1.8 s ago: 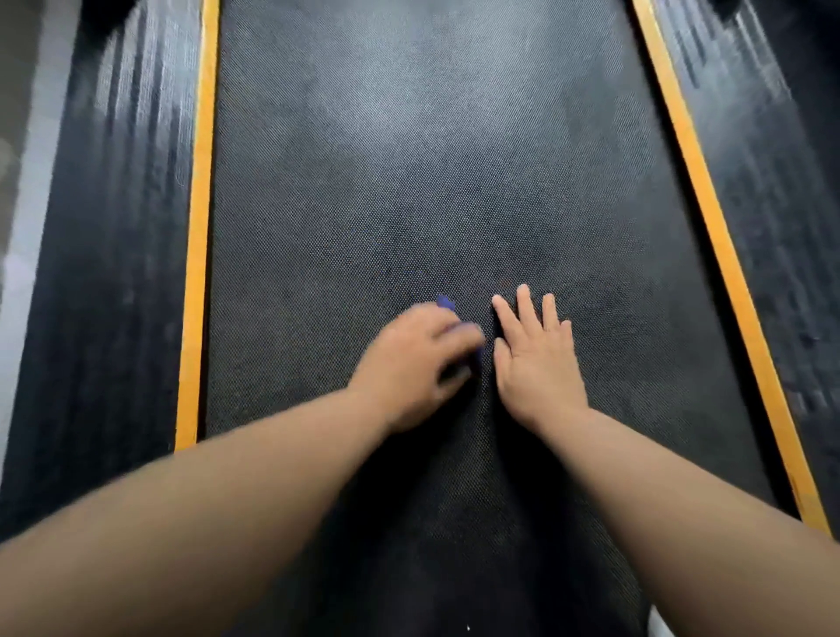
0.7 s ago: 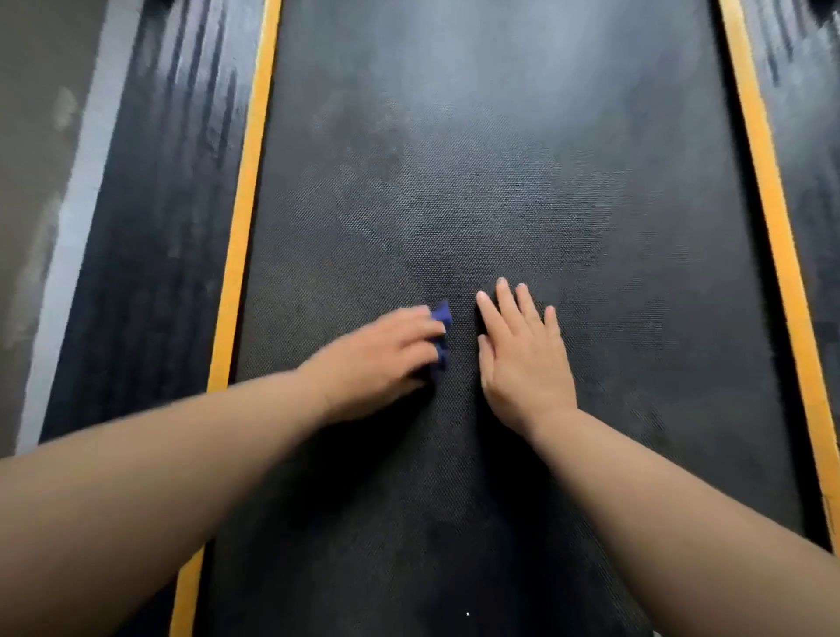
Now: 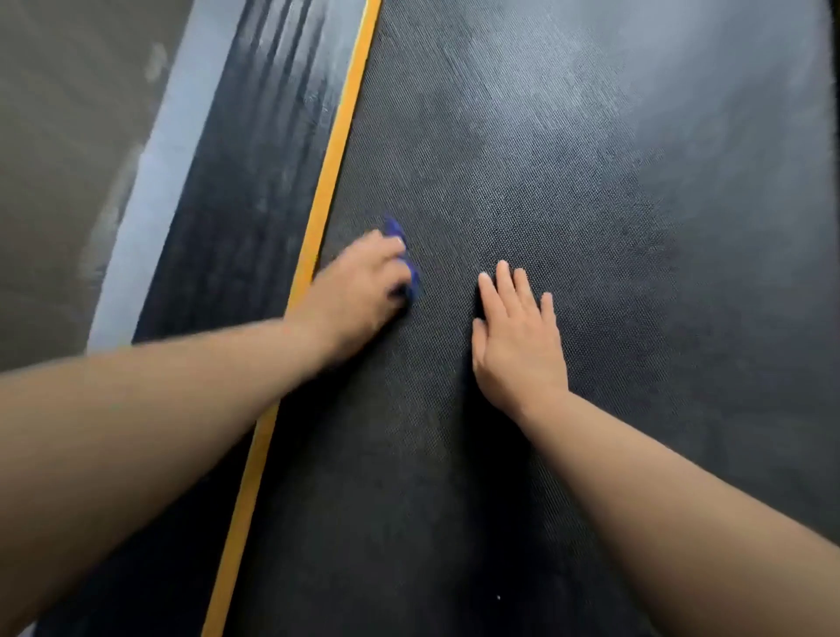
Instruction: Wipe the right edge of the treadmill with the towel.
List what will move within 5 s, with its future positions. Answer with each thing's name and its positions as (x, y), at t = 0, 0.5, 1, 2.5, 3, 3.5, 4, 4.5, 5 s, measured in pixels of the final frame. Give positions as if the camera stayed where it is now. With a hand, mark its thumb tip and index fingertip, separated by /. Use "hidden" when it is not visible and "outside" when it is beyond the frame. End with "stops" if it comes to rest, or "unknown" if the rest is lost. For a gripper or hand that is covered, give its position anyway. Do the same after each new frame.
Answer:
blue towel: (400, 260) (382, 271) (352, 263) (444, 242) (341, 346) (303, 375) (284, 439) (277, 458) (282, 465)
left hand: (401, 294)/(401, 279) (381, 278)/(376, 271) (367, 284)/(353, 286) (425, 249)/(430, 232) (254, 397)/(234, 325) (253, 490)/(224, 412) (243, 503)/(202, 425) stops
right hand: (478, 320)/(484, 274) (454, 327)/(460, 279) (437, 320)/(442, 269) (456, 217)/(444, 225) (366, 390)/(342, 366) (306, 439)/(288, 396) (288, 498)/(274, 460) (283, 518)/(263, 481) (302, 512)/(279, 482)

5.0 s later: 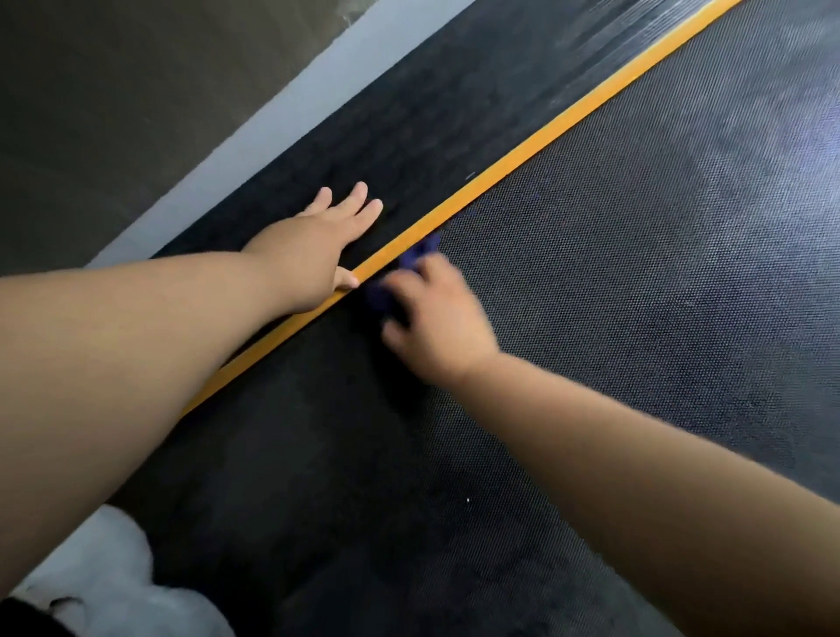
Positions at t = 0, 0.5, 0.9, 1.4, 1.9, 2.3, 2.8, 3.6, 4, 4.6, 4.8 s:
blue towel: (402, 273) (461, 236) (503, 201) (488, 291) (432, 347) (498, 340) (530, 344) (580, 455) (576, 493) (662, 588) (491, 520)
left hand: (353, 273)/(374, 193) (357, 275)/(377, 193) (358, 274)/(379, 191) (360, 271)/(400, 224) (358, 299)/(406, 260) (372, 334)/(423, 310) (363, 315)/(403, 295) (464, 378)/(518, 350) (436, 405)/(532, 359) (457, 442)/(543, 360) (450, 465)/(571, 417)
right hand: (390, 318)/(389, 283) (439, 284)/(443, 247) (486, 252)/(494, 212) (455, 319)/(480, 292) (410, 383)/(429, 344) (479, 373)/(492, 338) (487, 351)/(523, 344) (555, 452)/(569, 442) (554, 493)/(565, 483) (622, 574)/(654, 578) (458, 549)/(485, 510)

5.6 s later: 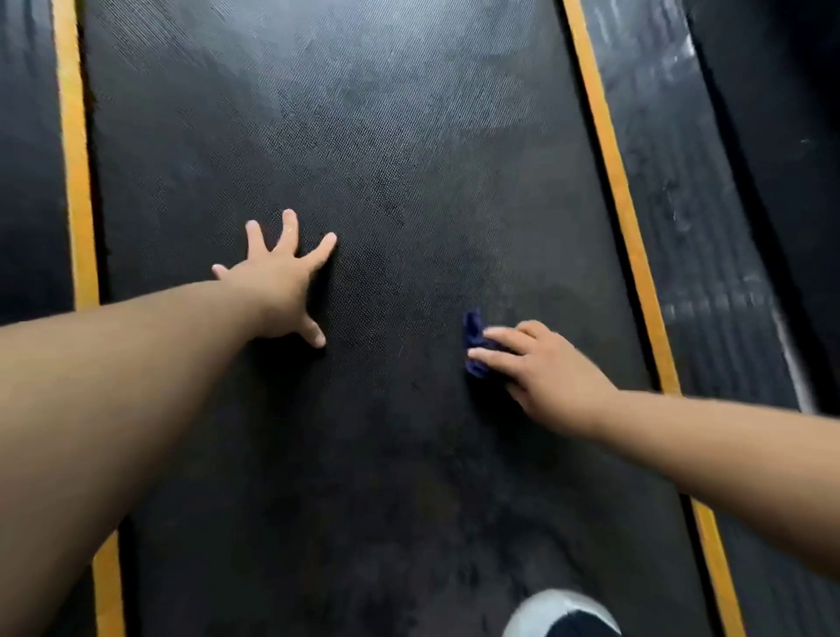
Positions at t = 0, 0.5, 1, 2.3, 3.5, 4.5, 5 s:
blue towel: (478, 345) (448, 324) (367, 228) (503, 286) (562, 287) (569, 274) (576, 252)
left hand: (326, 353)/(335, 237) (371, 327)/(337, 226) (369, 326)/(332, 216) (538, 314)/(527, 275) (549, 301)/(551, 289) (557, 285)/(558, 282) (558, 262)/(564, 259)
right hand: (506, 377)/(477, 350) (465, 359)/(434, 332) (387, 256)/(369, 244) (607, 276)/(623, 228) (628, 280)/(625, 239) stops

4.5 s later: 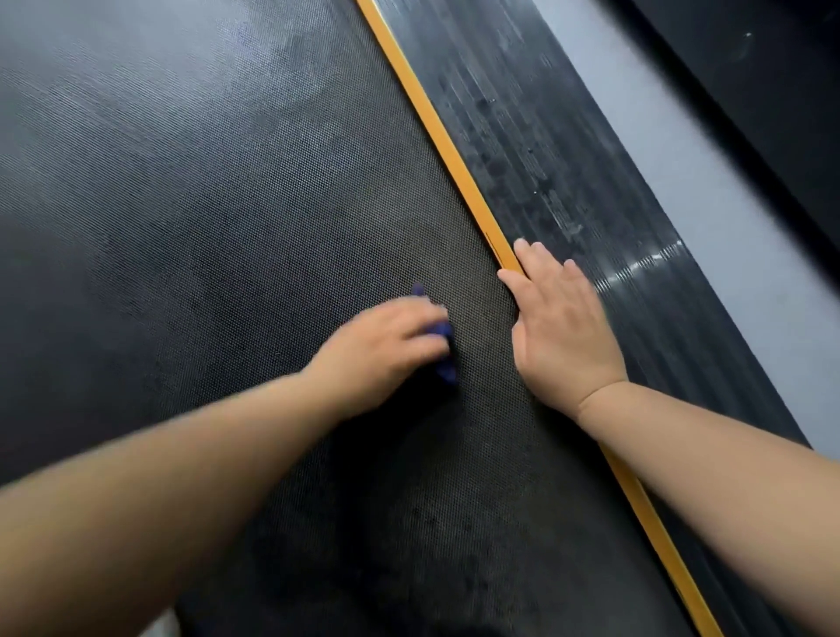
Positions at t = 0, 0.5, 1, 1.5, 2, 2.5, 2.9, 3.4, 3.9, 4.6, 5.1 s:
blue towel: (438, 336) (443, 305) (446, 317) (445, 371) (381, 163) (363, 164) (363, 142) (358, 138) (393, 144) (439, 241) (451, 265)
left hand: (435, 347)/(441, 340) (434, 317)/(445, 308) (374, 289)/(368, 218) (342, 306)/(341, 245) (343, 317)/(300, 218) (346, 318)/(286, 218) (340, 320)/(290, 219) (340, 319)/(288, 216) (344, 321)/(285, 217) (369, 321)/(329, 213) (370, 322)/(329, 215)
right hand: (525, 315)/(507, 270) (522, 315)/(508, 270) (492, 324)/(492, 271) (451, 412)/(432, 353) (382, 185)/(376, 135) (365, 180)/(359, 159) (372, 157)/(366, 138) (373, 155)/(365, 138) (420, 168)/(405, 153) (447, 259)/(441, 230) (461, 271)/(457, 262)

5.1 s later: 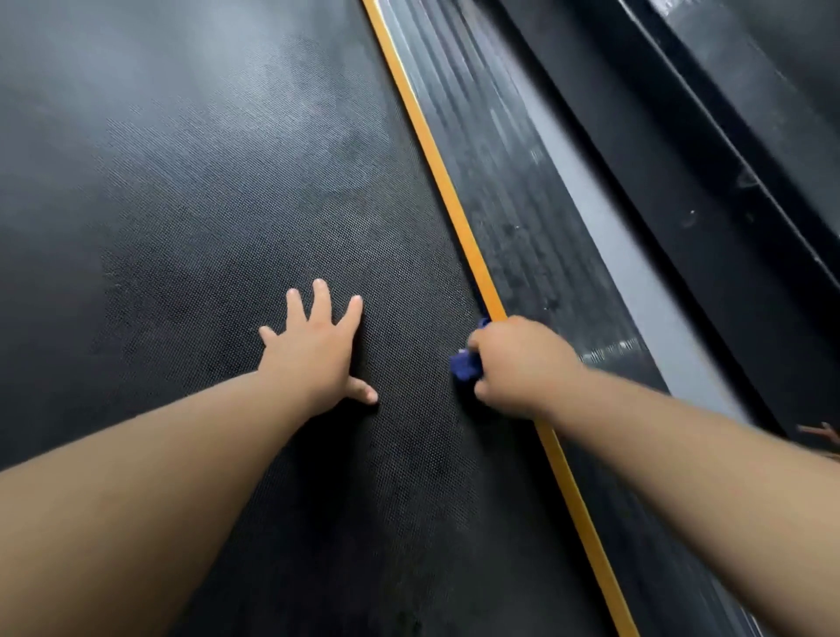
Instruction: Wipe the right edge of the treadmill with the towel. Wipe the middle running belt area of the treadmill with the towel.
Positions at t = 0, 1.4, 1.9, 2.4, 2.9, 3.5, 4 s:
blue towel: (469, 360) (450, 367) (440, 320) (459, 339) (480, 516) (423, 472) (427, 439)
left hand: (380, 400)/(357, 292) (349, 452)/(360, 328) (337, 526)/(339, 396) (323, 516)/(339, 398) (324, 518)/(342, 398) (324, 517)/(330, 400) (269, 518)/(240, 407)
right hand: (479, 368)/(474, 358) (447, 394)/(441, 369) (447, 345)/(443, 318) (479, 368)/(465, 338) (474, 535)/(488, 494) (435, 495)/(431, 446) (454, 470)/(425, 433)

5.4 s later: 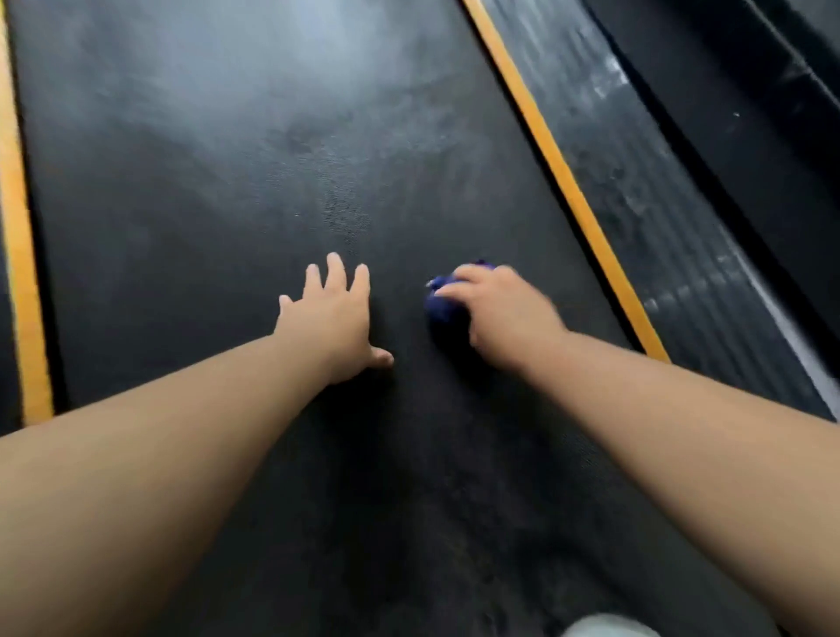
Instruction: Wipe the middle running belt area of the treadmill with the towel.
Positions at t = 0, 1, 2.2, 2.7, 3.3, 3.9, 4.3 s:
blue towel: (448, 297) (630, 419) (618, 379) (604, 369) (576, 347) (612, 418) (621, 404)
left hand: (399, 360)/(361, 260) (462, 402)/(454, 298) (581, 397)/(615, 353) (577, 403)/(609, 370) (553, 381)/(560, 336) (582, 424)/(592, 400) (617, 448)/(628, 392)
right hand: (467, 313)/(438, 294) (624, 448)/(629, 421) (696, 431)/(704, 371) (742, 480)/(705, 367) (720, 459)/(698, 366) (712, 453)/(700, 363) (709, 451)/(701, 362)

